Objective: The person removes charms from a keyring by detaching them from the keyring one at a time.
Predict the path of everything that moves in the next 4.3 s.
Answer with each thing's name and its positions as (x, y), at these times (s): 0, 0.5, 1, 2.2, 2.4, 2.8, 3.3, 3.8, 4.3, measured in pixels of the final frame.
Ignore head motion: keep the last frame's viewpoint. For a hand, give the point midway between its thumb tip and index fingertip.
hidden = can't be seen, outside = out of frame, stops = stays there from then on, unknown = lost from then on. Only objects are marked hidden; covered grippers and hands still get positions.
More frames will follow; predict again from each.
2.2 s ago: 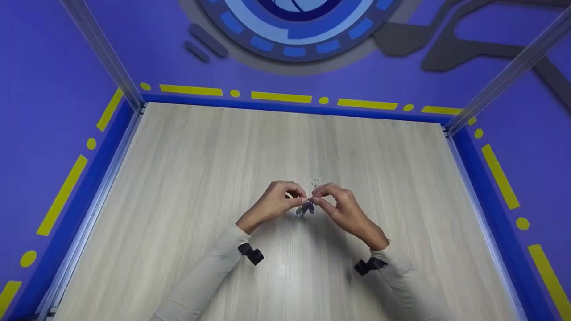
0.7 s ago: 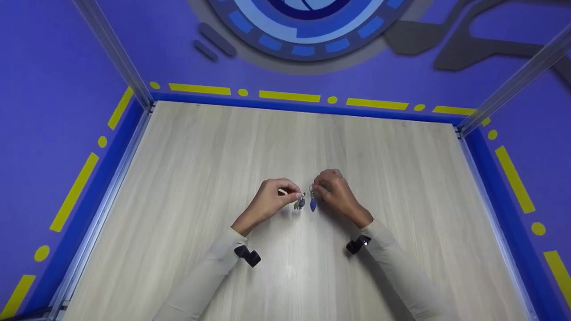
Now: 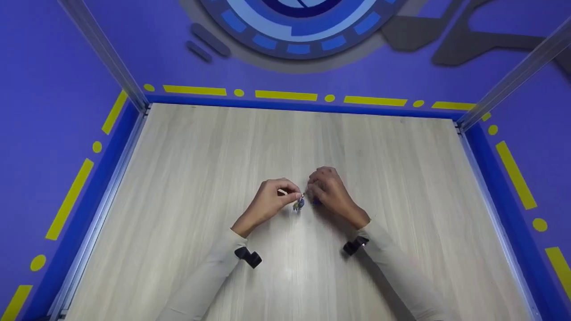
metal keyring: (302, 195) (306, 195) (310, 197) (311, 195) (311, 195) (310, 196) (309, 194) (310, 195) (315, 196)
blue charm with ring: (302, 203) (307, 203) (309, 207) (313, 204) (311, 203) (312, 204) stops
yellow and teal charm with ring: (297, 206) (302, 207) (304, 209) (306, 208) (304, 209) (305, 212) (304, 212) (306, 214) (311, 217)
left hand: (304, 198) (310, 198) (315, 199) (312, 197) (312, 198) (311, 199) (312, 198) (313, 199) (318, 201)
right hand: (312, 189) (314, 196) (314, 205) (319, 200) stops

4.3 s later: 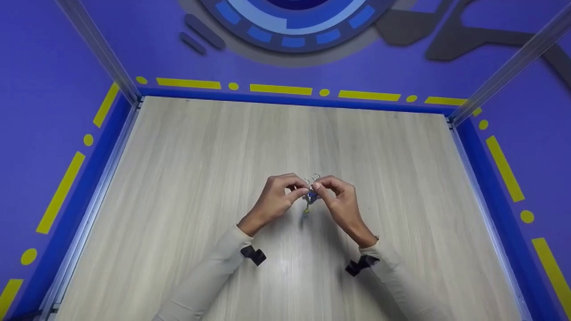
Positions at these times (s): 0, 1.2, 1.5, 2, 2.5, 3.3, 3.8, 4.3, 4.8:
yellow and teal charm with ring: (306, 210) (308, 199) (308, 201) (304, 198) (305, 198) (311, 201) (311, 199) (309, 197) (311, 205)
right hand: (316, 190) (321, 189) stops

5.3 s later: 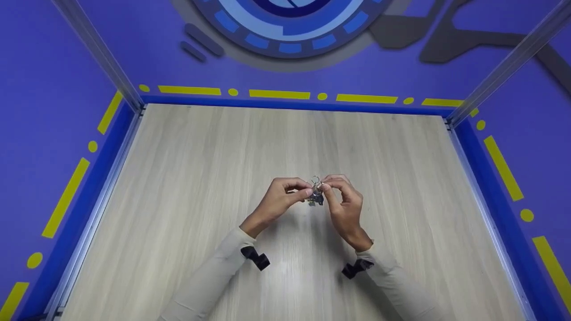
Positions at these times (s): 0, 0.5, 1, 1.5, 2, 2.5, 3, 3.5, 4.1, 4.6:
metal keyring: (314, 189) (316, 193) (311, 187) (311, 186) (312, 188) (303, 191) (299, 191) stops
blue charm with ring: (319, 197) (320, 197) (318, 198) (318, 198) (317, 196) (330, 198) (336, 205) (327, 201) (329, 199) (329, 196)
yellow and teal charm with ring: (311, 202) (315, 201) (307, 197) (307, 197) (307, 199) (301, 198) (296, 198) stops
left hand: (316, 194) (319, 199) (312, 189) (314, 189) (314, 193) (306, 194) (303, 194) (299, 194) stops
right hand: (326, 189) (326, 190) (326, 191) (325, 192) (323, 193) (338, 190) (341, 200) (333, 194) (331, 187) (331, 183)

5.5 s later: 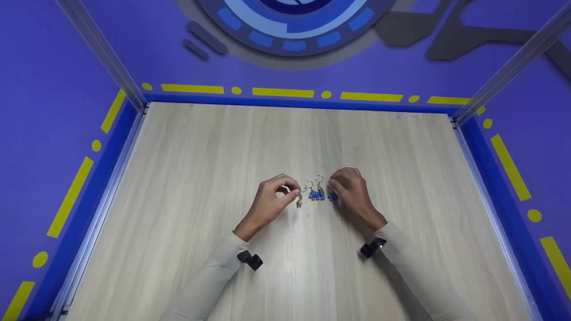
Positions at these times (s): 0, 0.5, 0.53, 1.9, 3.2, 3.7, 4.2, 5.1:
metal keyring: (301, 191) (303, 193) (303, 193) (303, 195) (304, 195) (308, 199) (308, 200) (313, 199)
yellow and teal charm with ring: (299, 202) (302, 203) (302, 203) (312, 210) (311, 201) (309, 205) (308, 207) (316, 205)
left hand: (303, 194) (305, 195) (305, 195) (306, 196) (305, 197) (312, 202) (311, 204) (318, 204)
right hand: (334, 183) (323, 191) (322, 192) (313, 204) (317, 198) (317, 200) (318, 201) (325, 201)

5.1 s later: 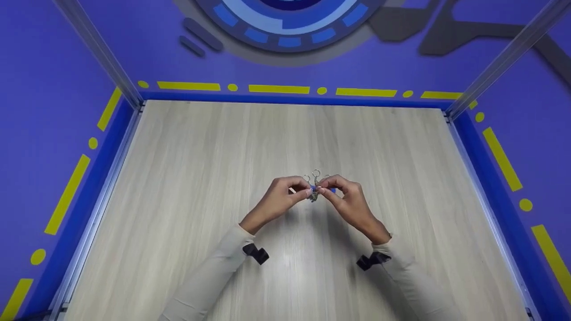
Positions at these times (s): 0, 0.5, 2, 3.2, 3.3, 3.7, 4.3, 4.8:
metal keyring: (310, 192) (310, 188) (309, 188) (310, 191) (309, 190) (305, 188) (291, 194) (285, 201)
yellow and teal charm with ring: (313, 197) (318, 194) (312, 193) (314, 197) (314, 194) (316, 194) (303, 210) (301, 204)
left hand: (316, 196) (313, 191) (313, 191) (313, 193) (312, 192) (307, 189) (295, 195) (288, 201)
right hand: (323, 193) (325, 190) (321, 190) (322, 190) (323, 190) (324, 189) (309, 202) (305, 190)

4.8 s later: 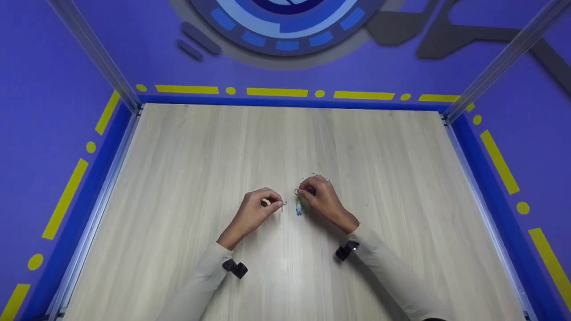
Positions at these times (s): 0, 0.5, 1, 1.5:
metal keyring: (283, 205) (279, 204) (278, 196) (279, 190)
left hand: (286, 205) (282, 205) (281, 196) (282, 191)
right hand: (303, 194) (299, 187) (299, 180) (304, 181)

